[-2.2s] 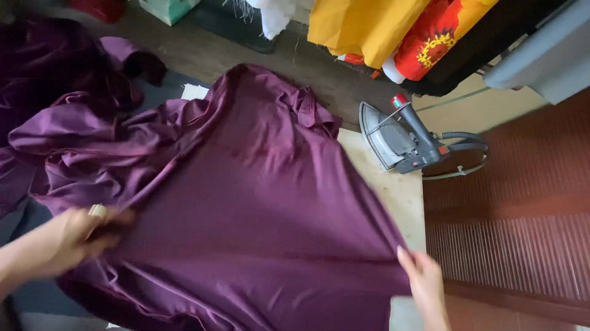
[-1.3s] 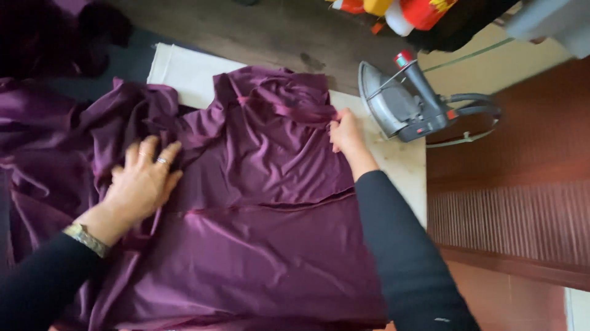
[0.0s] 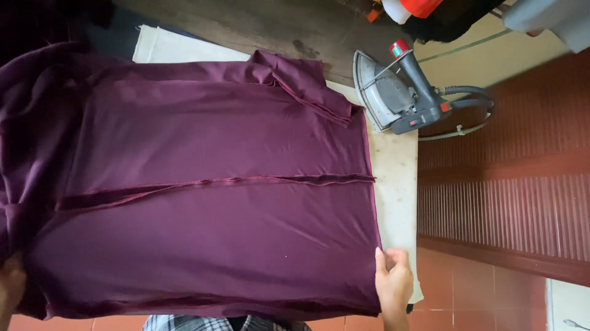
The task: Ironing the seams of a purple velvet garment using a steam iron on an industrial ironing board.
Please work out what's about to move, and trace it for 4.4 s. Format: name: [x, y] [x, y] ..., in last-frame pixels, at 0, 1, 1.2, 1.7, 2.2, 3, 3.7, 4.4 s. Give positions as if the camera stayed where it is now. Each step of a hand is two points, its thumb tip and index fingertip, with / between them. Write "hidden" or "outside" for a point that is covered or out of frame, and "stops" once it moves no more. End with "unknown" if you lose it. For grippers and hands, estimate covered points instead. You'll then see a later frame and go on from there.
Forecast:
gray steam iron with red knob: [398, 92] [398, 92] [398, 92] [397, 94] [410, 115] [363, 194] [298, 200] [229, 208]
left hand: [33, 254]/[29, 250] [280, 205]/[280, 179] [276, 204]/[275, 179] [269, 203]/[271, 183] [273, 198]/[272, 177] [268, 201]/[268, 181] [195, 208]/[194, 190] [106, 223]/[106, 199]
right hand: [380, 251]/[387, 254] [311, 203]/[314, 178] [346, 198]/[353, 176] [403, 68]/[409, 79] [427, 75]/[429, 113] [364, 198]/[393, 199] [294, 199]/[326, 203] [220, 206]/[256, 208]

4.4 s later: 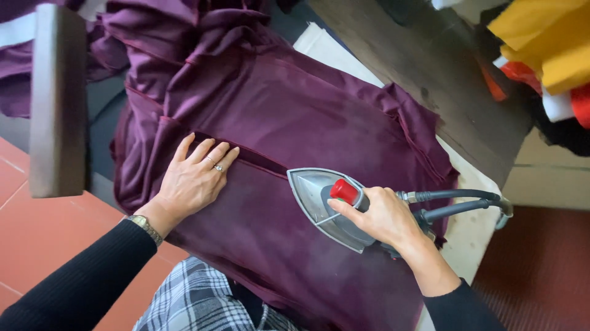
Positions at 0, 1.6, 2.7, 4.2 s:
purple velvet garment: [272, 170] [272, 170] [272, 170] [251, 168]
gray steam iron with red knob: [341, 210] [429, 259] [493, 172] [503, 165]
wooden tailor's clapper block: [58, 99] hidden [189, 107] hidden
left hand: [226, 170]/[235, 151] [198, 171]/[192, 127] [247, 127]/[224, 93] [140, 214]/[136, 222]
right hand: [332, 204]/[358, 220] [418, 243]/[451, 262] [519, 145]/[512, 165] unknown

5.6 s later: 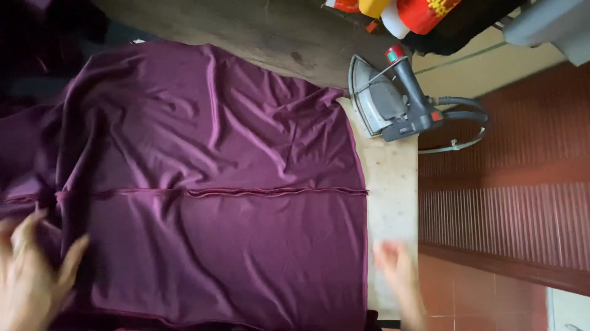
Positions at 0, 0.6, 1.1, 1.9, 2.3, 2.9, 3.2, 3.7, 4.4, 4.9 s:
purple velvet garment: [198, 188] [190, 205] [192, 192] stops
gray steam iron with red knob: [392, 98] [392, 98] [392, 98] [393, 101] [417, 168] [397, 244] [367, 239] [302, 233] [255, 234] [293, 235]
left hand: [86, 237]/[45, 209] [30, 294]/[21, 259] [207, 261]/[215, 220] [321, 243]/[329, 214] [331, 239]/[341, 212] [317, 242]/[322, 214] [259, 240]/[261, 213] [186, 254]/[191, 226] [131, 244]/[126, 223] [132, 251]/[133, 223]
right hand: [378, 243]/[377, 247] [362, 302]/[368, 310] [332, 244]/[343, 219] [396, 56]/[397, 77] [430, 131]/[444, 180] [394, 241]/[425, 255] [364, 239]/[394, 251] [290, 241]/[323, 245] [228, 246]/[272, 244] [273, 247]/[301, 244]

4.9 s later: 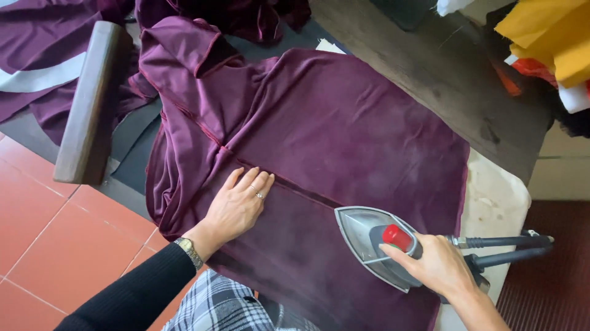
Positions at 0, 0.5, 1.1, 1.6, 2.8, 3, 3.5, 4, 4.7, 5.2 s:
purple velvet garment: [295, 179] [295, 179] [295, 179] [295, 179] [295, 179] [295, 179] [295, 179] [295, 179] [280, 200] [284, 205]
gray steam iron with red knob: [387, 246] [344, 219] [284, 190] hidden [509, 183] [504, 168] [506, 157] [513, 153] stops
wooden tailor's clapper block: [90, 103] [90, 103] [90, 103] [90, 87] [404, 220] [399, 100] [382, 42] [392, 38] stops
left hand: [262, 197]/[273, 176] [247, 187]/[252, 166] [192, 152]/[193, 134] [114, 109]/[81, 108] [396, 228]/[413, 206] [388, 115]/[405, 91] [379, 58]/[387, 33] [218, 191]/[199, 162] [209, 178]/[208, 179] [291, 130]/[297, 110]
right hand: [382, 247]/[403, 256] [332, 217]/[360, 231] [261, 186]/[297, 191] unknown

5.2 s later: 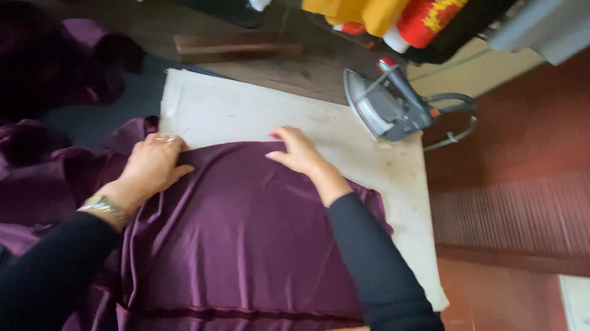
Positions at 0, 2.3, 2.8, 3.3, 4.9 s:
purple velvet garment: [221, 244] [252, 218] [242, 221] [233, 224] [224, 223]
gray steam iron with red knob: [387, 104] [387, 104] [387, 104] [387, 104] [392, 200]
left hand: [188, 173]/[183, 151] [173, 179]/[187, 167] unknown
right hand: [271, 156]/[271, 136] [414, 183]/[415, 178] [410, 237]/[417, 223] [432, 140]/[438, 126] [393, 189]/[414, 205]

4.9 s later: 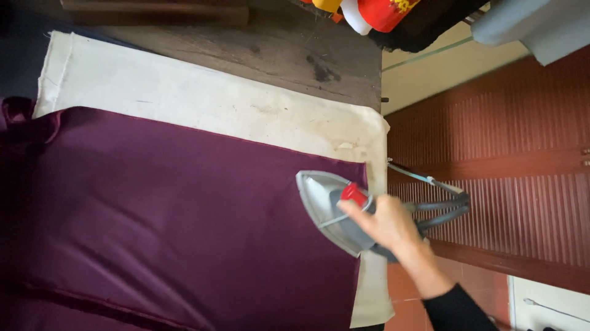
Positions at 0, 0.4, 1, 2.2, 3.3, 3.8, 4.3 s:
gray steam iron with red knob: [346, 213] [354, 195] [256, 181] [336, 208] [283, 173] [320, 265] [365, 248]
right hand: [343, 207]/[366, 225] [354, 191]/[381, 204] [233, 177]/[268, 186] [325, 189]/[344, 201] [265, 147]/[298, 167] [313, 249]/[342, 278] [367, 221]/[383, 262]

